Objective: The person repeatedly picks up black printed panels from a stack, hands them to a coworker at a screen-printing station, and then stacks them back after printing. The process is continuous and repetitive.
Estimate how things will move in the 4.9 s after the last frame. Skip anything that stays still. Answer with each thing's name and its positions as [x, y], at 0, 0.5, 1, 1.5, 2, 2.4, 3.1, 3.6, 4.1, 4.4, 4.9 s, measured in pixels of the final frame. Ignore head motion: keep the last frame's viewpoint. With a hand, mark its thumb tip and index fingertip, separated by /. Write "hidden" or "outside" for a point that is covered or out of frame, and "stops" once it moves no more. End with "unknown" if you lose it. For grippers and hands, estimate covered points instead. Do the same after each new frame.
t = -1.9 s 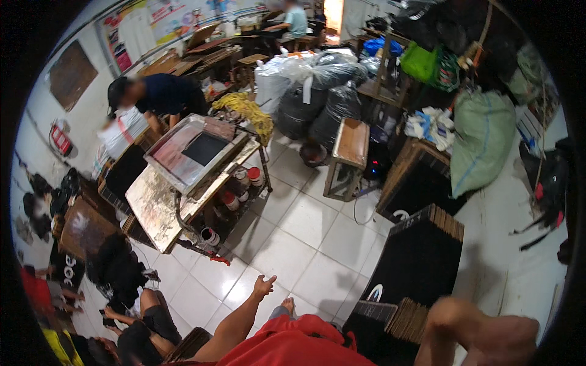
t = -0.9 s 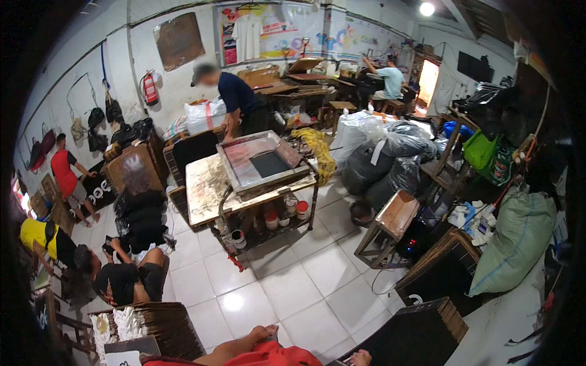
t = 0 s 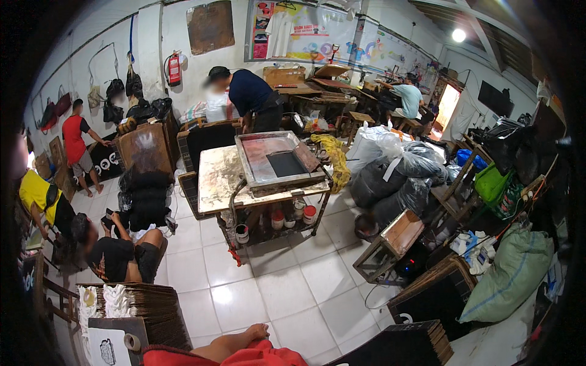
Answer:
left hand: [270, 334]/[266, 330] [266, 331]/[266, 326] [268, 331]/[265, 330] [267, 333]/[264, 331] [266, 332]/[263, 329] [266, 332]/[264, 329] [265, 331]/[263, 328] [249, 328]/[247, 327] [258, 303]/[255, 301] [246, 324]/[248, 322] [241, 337]/[239, 335]
right hand: [326, 364]/[324, 365] [324, 360]/[322, 361] [325, 355]/[324, 357] [324, 352]/[322, 353] [322, 349]/[320, 351] [322, 349]/[320, 351] [319, 353]/[318, 354] [305, 365]/outside outside outside outside

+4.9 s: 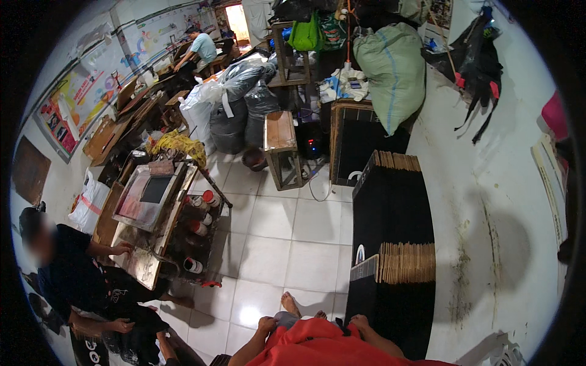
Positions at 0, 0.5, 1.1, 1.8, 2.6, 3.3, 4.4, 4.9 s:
left hand: [278, 320]/[276, 320] [284, 317]/[280, 316] [282, 317]/[277, 315] [268, 303]/[266, 307] [269, 300]/[268, 305] [272, 303]/[270, 308] [268, 301]/[267, 307] [270, 307]/[268, 309]
right hand: [351, 321]/[351, 319] [349, 316]/[350, 313] [352, 315]/[351, 314] [333, 301]/[333, 300] [341, 297]/[340, 297] [340, 293]/[339, 292] [336, 293]/[335, 292] [332, 295]/[332, 294]

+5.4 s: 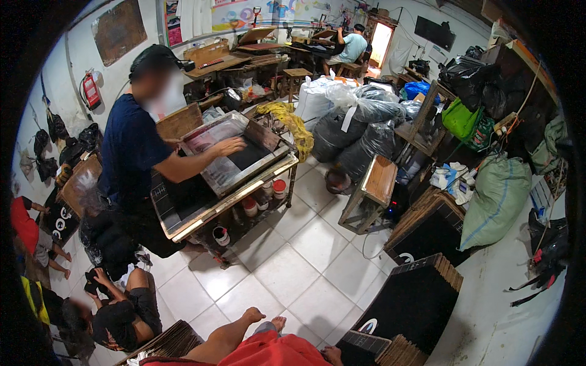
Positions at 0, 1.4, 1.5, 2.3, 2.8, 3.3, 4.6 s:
left hand: [266, 317]/[259, 317] [282, 332]/[276, 331] [282, 332]/[276, 331] [253, 331]/[249, 332] [218, 287]/[217, 289] [222, 276]/[220, 278] [225, 276]/[223, 279]
right hand: [324, 349]/[324, 347] [343, 351]/[342, 349] [343, 351]/[342, 349] [334, 347]/[334, 346] [311, 334]/[314, 332] [300, 334]/[303, 334] [309, 332]/[310, 330]

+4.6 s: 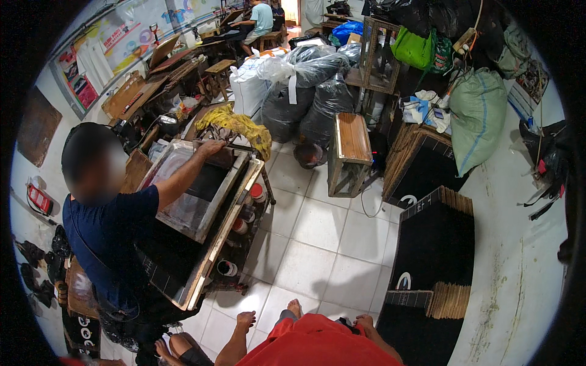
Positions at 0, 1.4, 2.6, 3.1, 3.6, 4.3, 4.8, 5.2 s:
black printed panel on board: [188, 240] [190, 218] [431, 211] [404, 266] [386, 271] [413, 274] [416, 255] [416, 253]
left hand: [255, 312]/[254, 314] [173, 309]/[171, 312] [395, 129]/[377, 132] [425, 264]/[419, 247] [401, 269]/[408, 251] [314, 322]/[305, 322] [347, 326]/[338, 326] [341, 329]/[331, 329]
right hand: [356, 320]/[356, 317] [221, 230]/[221, 227] [419, 342]/[428, 330] [415, 332]/[421, 320] [409, 296]/[414, 293] [430, 275]/[434, 274] [432, 250]/[435, 250] [432, 249]/[434, 249]

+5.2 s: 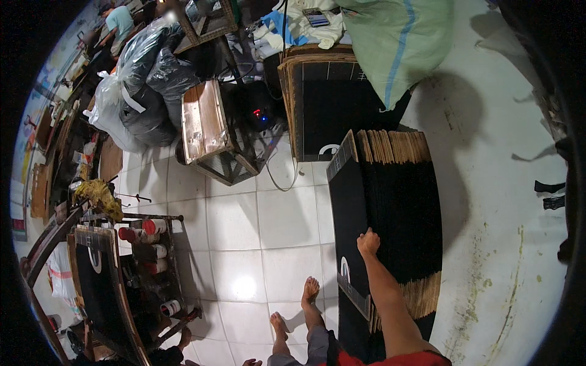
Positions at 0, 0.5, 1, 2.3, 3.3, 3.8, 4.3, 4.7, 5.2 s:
black printed panel on board: [105, 291] [105, 291] [105, 291] [105, 291] [105, 291] [105, 291] [105, 291] [116, 302] [141, 310]
left hand: [260, 362]/[254, 360] [254, 361]/[249, 358] [241, 348]/[239, 345] outside [190, 364]/[192, 364] [155, 359]/[157, 359] [149, 360]/[150, 360] outside outside
right hand: [363, 235]/[368, 233] [361, 235]/[367, 233] [342, 296]/[356, 288] [341, 354]/[342, 357] [294, 353]/[295, 351] [275, 356]/[278, 352] [235, 357]/[239, 352] [119, 316]/[120, 315] [154, 356]/[150, 349]

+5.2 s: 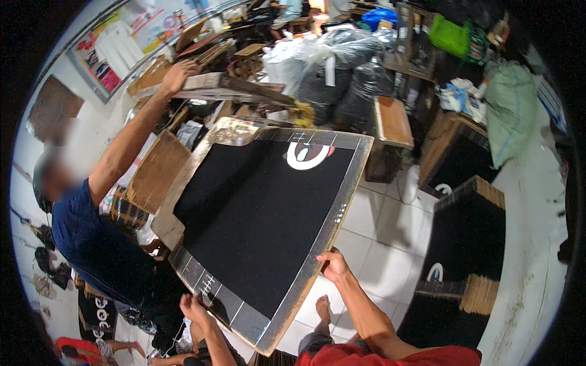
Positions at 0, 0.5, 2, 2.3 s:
black printed panel on board: [266, 224] [415, 244] [417, 315] [420, 327]
left hand: [196, 295]/[189, 293] [334, 198]/[308, 171] [421, 319]/[429, 310] [344, 346]/[344, 338]
right hand: [320, 256]/[318, 247] [440, 339]/[444, 325] [415, 341]/[417, 338] [414, 347]/[417, 347]

